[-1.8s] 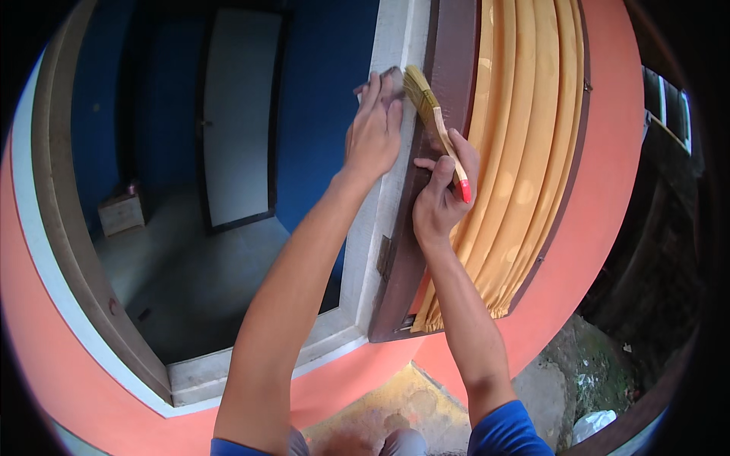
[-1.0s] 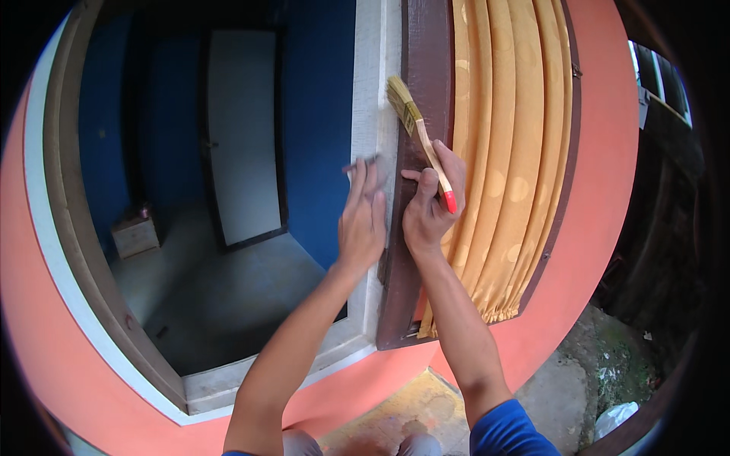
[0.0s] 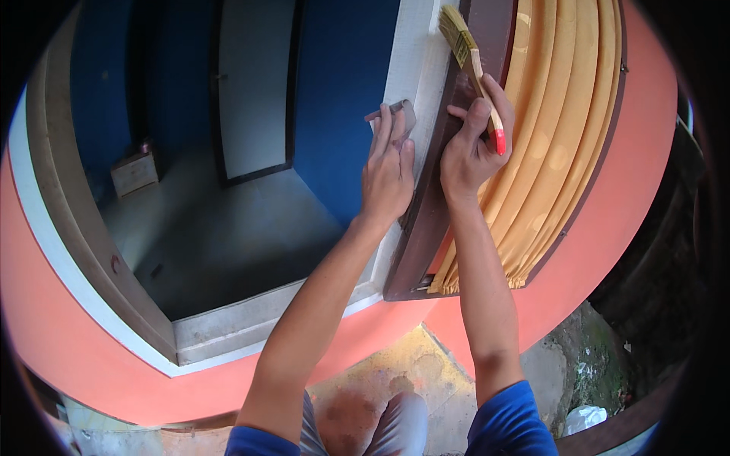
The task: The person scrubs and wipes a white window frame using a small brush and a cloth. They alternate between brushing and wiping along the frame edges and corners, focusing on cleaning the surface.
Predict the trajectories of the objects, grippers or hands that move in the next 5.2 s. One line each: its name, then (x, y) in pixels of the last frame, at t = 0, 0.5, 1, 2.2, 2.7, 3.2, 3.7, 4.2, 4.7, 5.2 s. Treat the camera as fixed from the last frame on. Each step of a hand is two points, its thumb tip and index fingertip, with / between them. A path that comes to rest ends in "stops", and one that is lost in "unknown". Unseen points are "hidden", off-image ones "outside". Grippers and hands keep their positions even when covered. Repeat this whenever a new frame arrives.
wooden paintbrush with red tip: (474, 68) (472, 68) (475, 73) (477, 95) (362, 249) (348, 227) (355, 266) (382, 274) (379, 268) (373, 285)
folded gray-brown sanding cloth: (394, 117) (392, 146) (387, 168) (375, 261) (297, 261) stops
left hand: (407, 140)/(396, 108) (405, 176)/(394, 146) (401, 194)/(389, 166) (377, 277)/(374, 258) (299, 263)/(302, 271) (299, 263)/(302, 274) (296, 263)/(298, 273) stops
right hand: (479, 97)/(483, 77) (478, 96)/(481, 74) (480, 95)/(481, 75) (468, 91)/(492, 60) (357, 252)/(370, 251) (341, 231)/(352, 234) (346, 254)/(355, 253) (376, 272)/(378, 270) (377, 265)/(380, 265) (370, 284)/(373, 286)

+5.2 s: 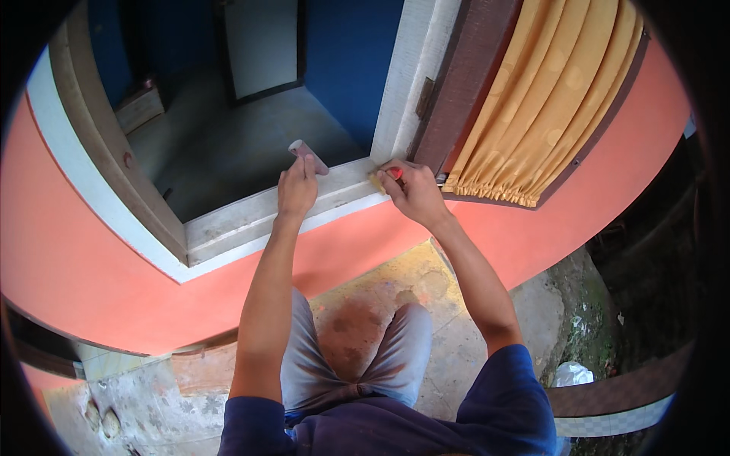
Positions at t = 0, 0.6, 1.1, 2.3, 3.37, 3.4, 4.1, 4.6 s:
wooden paintbrush with red tip: (387, 177) (382, 182) (393, 176) (354, 176) outside outside (311, 3) (320, 10)
folded gray-brown sanding cloth: (308, 156) (251, 153) (225, 183) (283, 149) outside hidden hidden hidden
left hand: (309, 155)/(312, 165) (252, 153)/(253, 160) (228, 180)/(225, 186) (272, 175)/(284, 165) outside outside outside/(325, 15) outside/(334, 18)
right hand: (384, 175)/(387, 178) (377, 181)/(378, 180) (391, 169)/(391, 172) (330, 163)/(319, 162) outside unknown

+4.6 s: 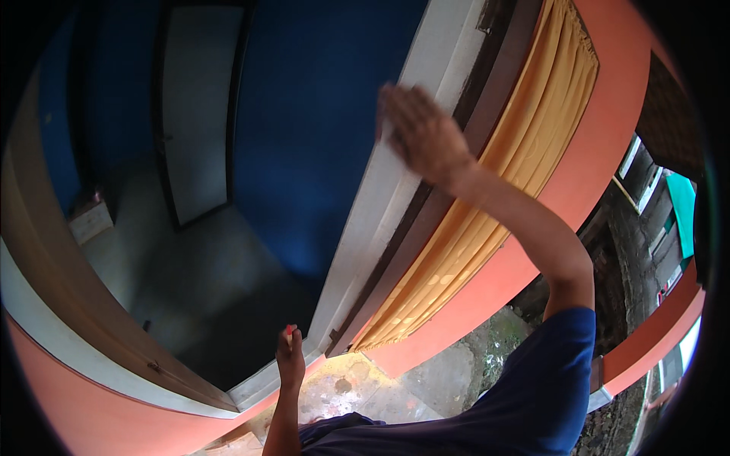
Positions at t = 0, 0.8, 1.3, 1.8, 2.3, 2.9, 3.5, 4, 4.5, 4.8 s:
wooden paintbrush with red tip: (290, 336) (286, 302) (324, 252) (342, 244) (312, 264) (282, 314) (205, 319) (185, 331) (181, 326) (183, 321)
folded gray-brown sanding cloth: (383, 112) (412, 72) (439, 49) (433, 146) (403, 228) (388, 256) (372, 271) (366, 286) (377, 257) (366, 288)
left hand: (296, 332)/(293, 328) (292, 298)/(295, 303) (339, 249)/(332, 248) (368, 257)/(345, 236) (326, 262)/(324, 269) (291, 310)/(296, 327) (216, 317)/(204, 307) (195, 323)/(194, 315) (189, 320)/(194, 317) (191, 316)/(197, 313)
right hand: (387, 136)/(385, 98) (417, 105)/(423, 65) (439, 85)/(438, 50) (455, 173)/(443, 157) (409, 255)/(396, 240) (390, 274)/(378, 261) (380, 291)/(370, 278) (374, 308)/(370, 299) (389, 275)/(373, 263) (373, 312)/(373, 305)

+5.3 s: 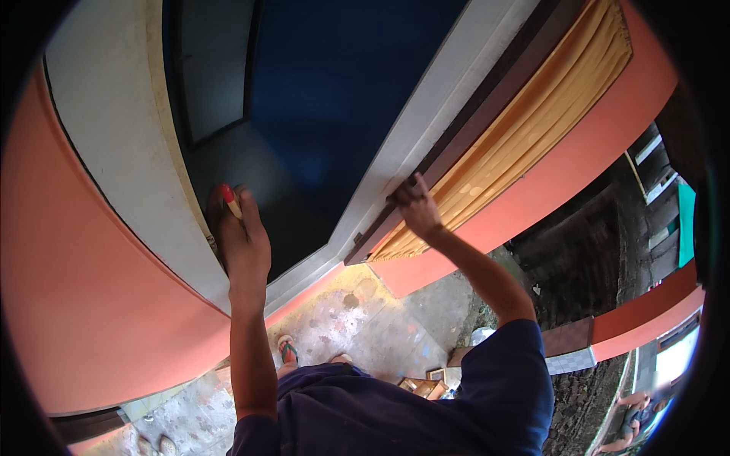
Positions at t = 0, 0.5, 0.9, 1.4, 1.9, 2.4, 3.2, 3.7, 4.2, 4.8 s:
wooden paintbrush with red tip: (233, 204) (221, 214) (245, 227) (274, 207) (485, 13) (429, 130) (377, 179) (352, 225) (336, 232) (273, 239)
folded gray-brown sanding cloth: (401, 192) (411, 152) (388, 191) (402, 177) (406, 161) (406, 174) (408, 233) (415, 221) (437, 153) (412, 171)
left hand: (246, 193)/(244, 189) (233, 200)/(233, 196) (241, 200)/(247, 204) (263, 191)/(275, 193) (500, 15)/(498, 8) (422, 143)/(440, 133) (383, 175)/(386, 175) (355, 216)/(352, 217) (337, 226)/(338, 225) (274, 239)/(270, 235)
right hand: (404, 207)/(397, 197) (419, 169)/(412, 156) (392, 211)/(389, 202) (406, 198)/(399, 184) (420, 188)/(399, 166) (411, 189)/(398, 175) (411, 242)/(398, 228) (424, 231)/(413, 221) (447, 176)/(443, 162) (416, 185)/(400, 168)

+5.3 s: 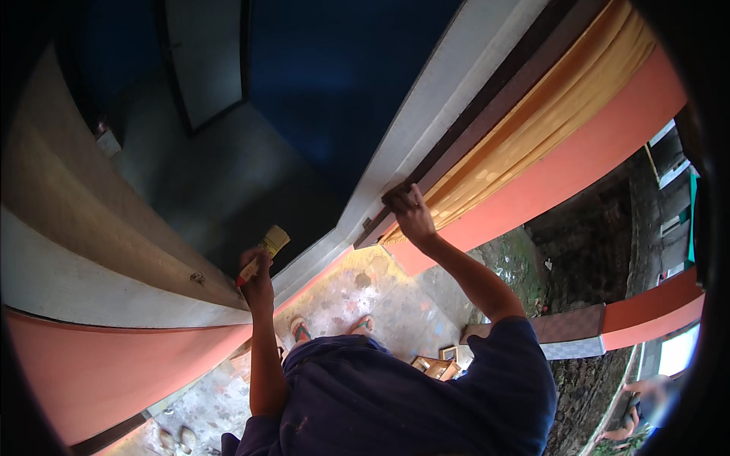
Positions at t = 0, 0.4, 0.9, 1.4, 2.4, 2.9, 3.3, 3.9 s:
wooden paintbrush with red tip: (262, 254) (256, 261) (260, 261) (256, 262) (327, 251) (349, 241) (420, 224) (514, 109)
folded gray-brown sanding cloth: (396, 196) (393, 197) (384, 211) (390, 194) (325, 223) (339, 225) (355, 210) (439, 136)
left hand: (264, 254)/(262, 251) (260, 261)/(259, 258) (264, 262)/(264, 260) (256, 263)/(256, 261) (340, 229)/(338, 231) (353, 228)/(349, 225) (370, 208)/(366, 202) (443, 151)/(435, 144)
right hand: (397, 213)/(388, 200) (393, 214)/(386, 203) (385, 221)/(378, 213) (391, 209)/(381, 195) (346, 264)/(361, 239) (359, 270)/(357, 243) (416, 231)/(418, 223) (508, 95)/(509, 89)

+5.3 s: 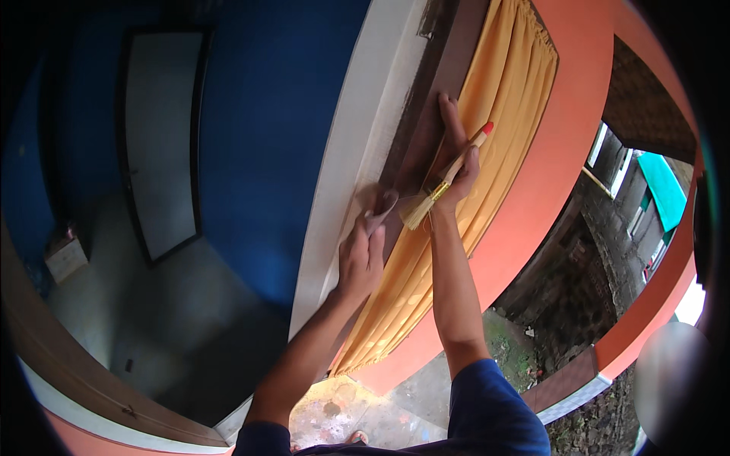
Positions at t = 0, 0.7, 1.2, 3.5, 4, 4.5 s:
wooden paintbrush with red tip: (446, 182) (444, 175) (445, 179) hidden hidden (460, 142)
folded gray-brown sanding cloth: (382, 209) (428, 58) (417, 95) (315, 344) (313, 347) (325, 335)
left hand: (378, 229)/(374, 206) (421, 81)/(414, 60) (409, 119)/(402, 89) (323, 349)/(316, 338) (322, 350)/(315, 340) (331, 344)/(323, 334)

